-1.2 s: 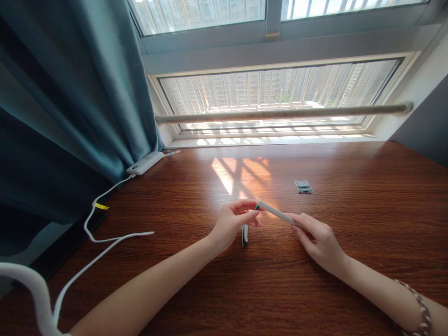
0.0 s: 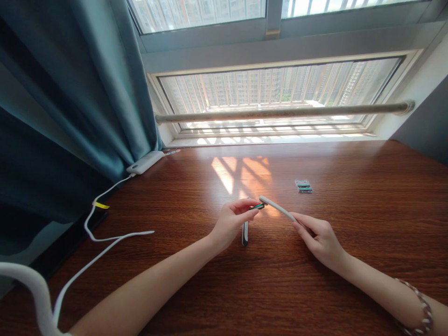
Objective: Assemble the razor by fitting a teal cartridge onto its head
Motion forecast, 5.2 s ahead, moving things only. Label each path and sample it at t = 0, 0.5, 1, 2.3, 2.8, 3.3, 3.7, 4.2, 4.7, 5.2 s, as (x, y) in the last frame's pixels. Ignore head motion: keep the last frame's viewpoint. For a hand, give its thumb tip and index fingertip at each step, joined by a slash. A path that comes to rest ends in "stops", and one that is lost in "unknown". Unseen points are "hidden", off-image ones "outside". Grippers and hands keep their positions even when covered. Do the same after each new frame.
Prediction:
white long-handled brush: (281, 209) (280, 209) (279, 212) (281, 208) (280, 210) (280, 212) (280, 212) (283, 210) (279, 221) (279, 222)
left hand: (260, 212)/(261, 205) (255, 207)/(256, 199) (253, 204)/(251, 197) (260, 213)/(258, 208) (259, 215)/(258, 208) (258, 212)/(257, 205) (255, 208)/(254, 200) (256, 208)/(258, 198) (256, 208)/(262, 201) (256, 210)/(262, 207)

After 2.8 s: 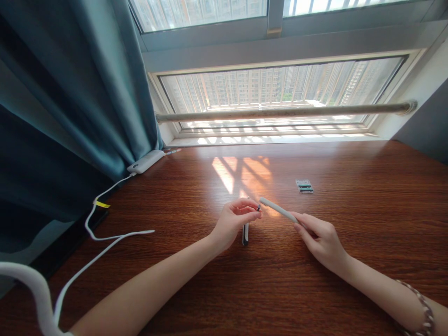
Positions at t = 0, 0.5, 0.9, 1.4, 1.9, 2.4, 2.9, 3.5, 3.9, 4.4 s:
white long-handled brush: (281, 210) (281, 213) (281, 213) (283, 210) (280, 221) (279, 222) (279, 223) (279, 221) (280, 217) (280, 215)
left hand: (260, 215)/(259, 208) (258, 212)/(258, 205) (255, 208)/(254, 200) (256, 208)/(258, 198) (256, 208)/(263, 201) (257, 210)/(263, 207) (258, 211)/(264, 211) stops

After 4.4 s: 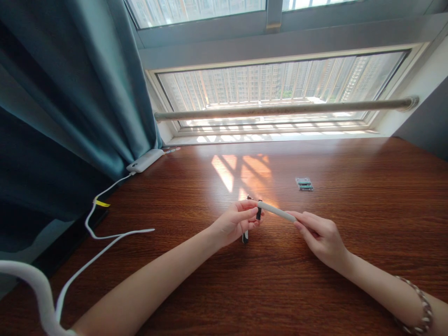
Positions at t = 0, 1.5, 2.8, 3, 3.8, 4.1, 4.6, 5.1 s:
teal and black razor cartridge: (259, 210) (257, 204) (252, 202) (254, 203) (258, 207) stops
left hand: (259, 211)/(263, 209) (256, 209)/(258, 204) (251, 201)/(257, 196) (252, 202)/(259, 197) (256, 205)/(261, 201) stops

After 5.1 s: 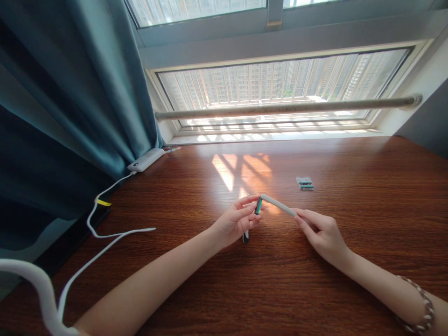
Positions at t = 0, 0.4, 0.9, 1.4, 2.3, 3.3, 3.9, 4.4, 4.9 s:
left hand: (256, 206)/(261, 198) (259, 212)/(264, 199) (260, 212)/(264, 201) (262, 214)/(267, 204) (261, 212)/(266, 208) (261, 214)/(267, 207) (261, 212)/(262, 198) (260, 213)/(257, 192) (260, 214)/(258, 192)

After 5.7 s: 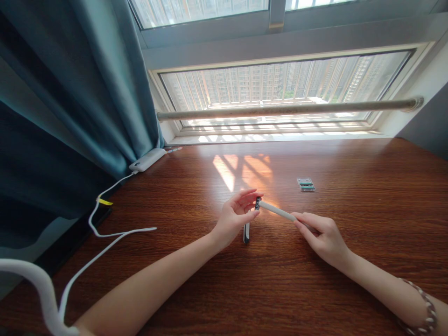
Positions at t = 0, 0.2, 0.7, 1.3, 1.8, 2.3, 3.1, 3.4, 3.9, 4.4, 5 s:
teal and black razor cartridge: (258, 203) (257, 202) (262, 222) (263, 220) (261, 209) (263, 215) (262, 212) stops
left hand: (260, 212)/(256, 190) (260, 213)/(255, 189) (259, 211)/(260, 199) (266, 232)/(268, 215) (254, 211)/(264, 205) (265, 228)/(267, 211) (264, 223)/(266, 204) stops

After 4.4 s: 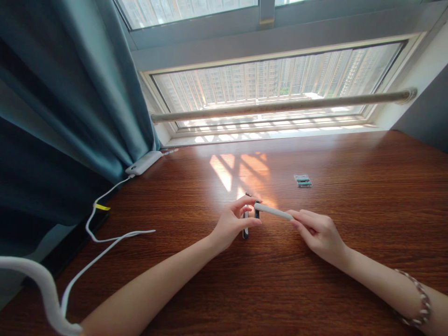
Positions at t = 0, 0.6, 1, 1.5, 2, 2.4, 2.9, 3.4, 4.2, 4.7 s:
left hand: (261, 223)/(261, 203) (260, 221)/(261, 204) (259, 217)/(260, 201) (259, 217)/(257, 197) (262, 220)/(259, 200) (263, 222)/(259, 204) (259, 215)/(256, 197) (261, 217)/(257, 197) (262, 221)/(259, 198) (257, 211)/(258, 198)

